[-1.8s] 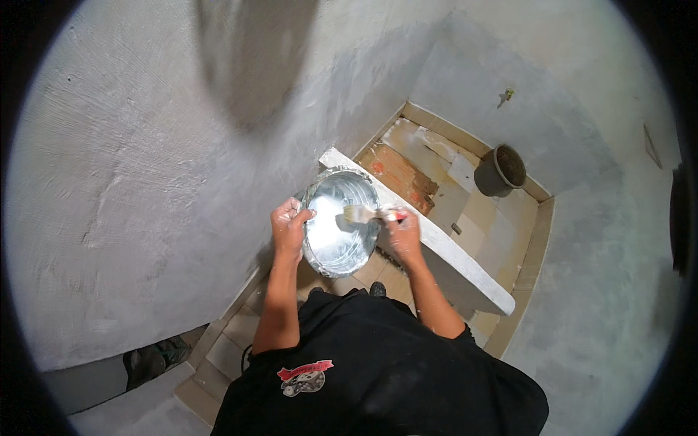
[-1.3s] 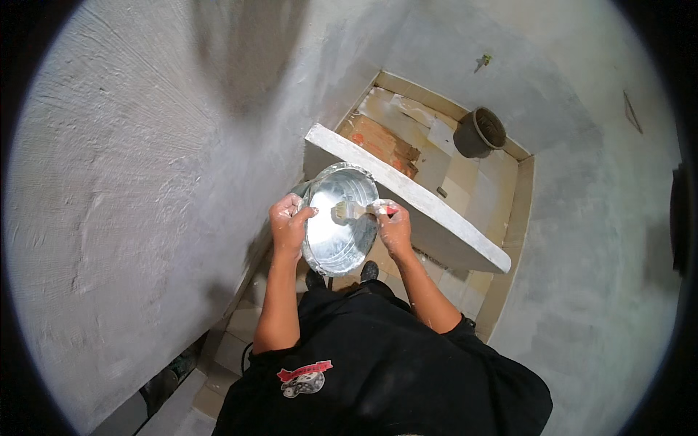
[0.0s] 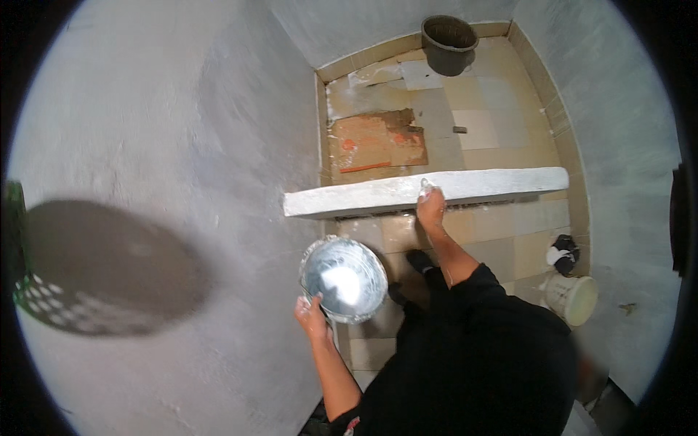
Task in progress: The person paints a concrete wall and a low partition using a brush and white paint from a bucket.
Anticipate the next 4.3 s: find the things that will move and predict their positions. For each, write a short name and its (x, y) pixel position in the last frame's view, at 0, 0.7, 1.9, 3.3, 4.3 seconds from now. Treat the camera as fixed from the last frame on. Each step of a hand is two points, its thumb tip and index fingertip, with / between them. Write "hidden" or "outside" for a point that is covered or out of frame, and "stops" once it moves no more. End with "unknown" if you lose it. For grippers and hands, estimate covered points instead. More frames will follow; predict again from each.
paint bucket with white-coated interior: (344, 279) (345, 274) (334, 284) (326, 291) (334, 288)
paintbrush with red-tipped handle: (425, 187) (451, 190) (464, 188) (378, 233) (373, 255)
left hand: (319, 297)/(313, 294) (321, 288)/(315, 285) (308, 299)/(303, 291) (305, 298)/(300, 296) (310, 283)/(303, 290)
right hand: (422, 197)/(425, 192) (454, 192)/(459, 186) (458, 192)/(461, 189) (389, 232)/(391, 228) (383, 253)/(385, 248)

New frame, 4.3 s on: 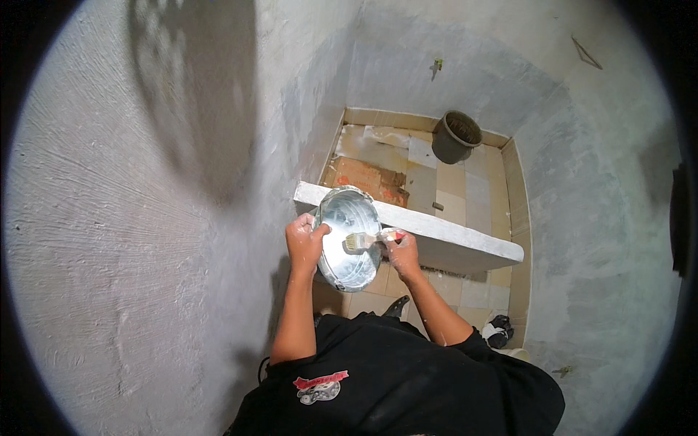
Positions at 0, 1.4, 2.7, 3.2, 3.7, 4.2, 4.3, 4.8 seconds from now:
paint bucket with white-coated interior: (348, 239) (333, 246) (307, 247) (312, 250) (316, 255) stops
paintbrush with red-tipped handle: (372, 239) (377, 231) (328, 192) (306, 186) (298, 198) (320, 165) (311, 171) (342, 175)
left hand: (327, 229)/(320, 231) (315, 230)/(306, 235) (297, 252)/(291, 260) (300, 253)/(297, 257) (300, 250)/(299, 253) stops
right hand: (382, 239)/(383, 237) (394, 229)/(393, 227) (336, 193)/(333, 189) (313, 186)/(311, 182) (305, 197)/(300, 191) (319, 169)/(319, 161) (311, 173)/(310, 166) (336, 166)/(341, 162)

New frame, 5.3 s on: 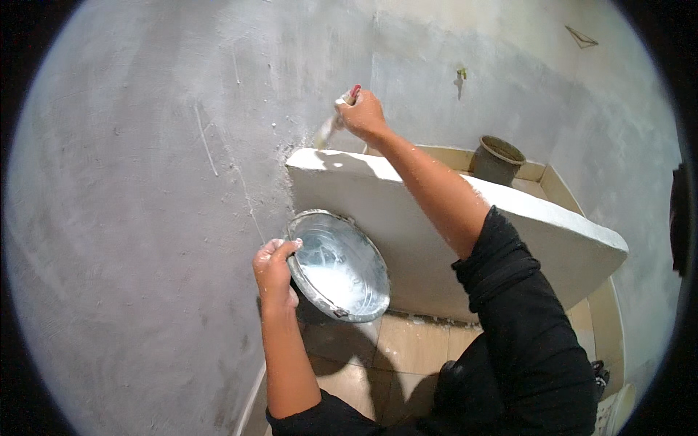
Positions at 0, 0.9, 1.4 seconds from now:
paintbrush with red-tipped handle: (335, 120) (322, 134) (502, 180)
right hand: (341, 106)/(349, 111) (326, 114)/(330, 124) (484, 156)/(492, 160)

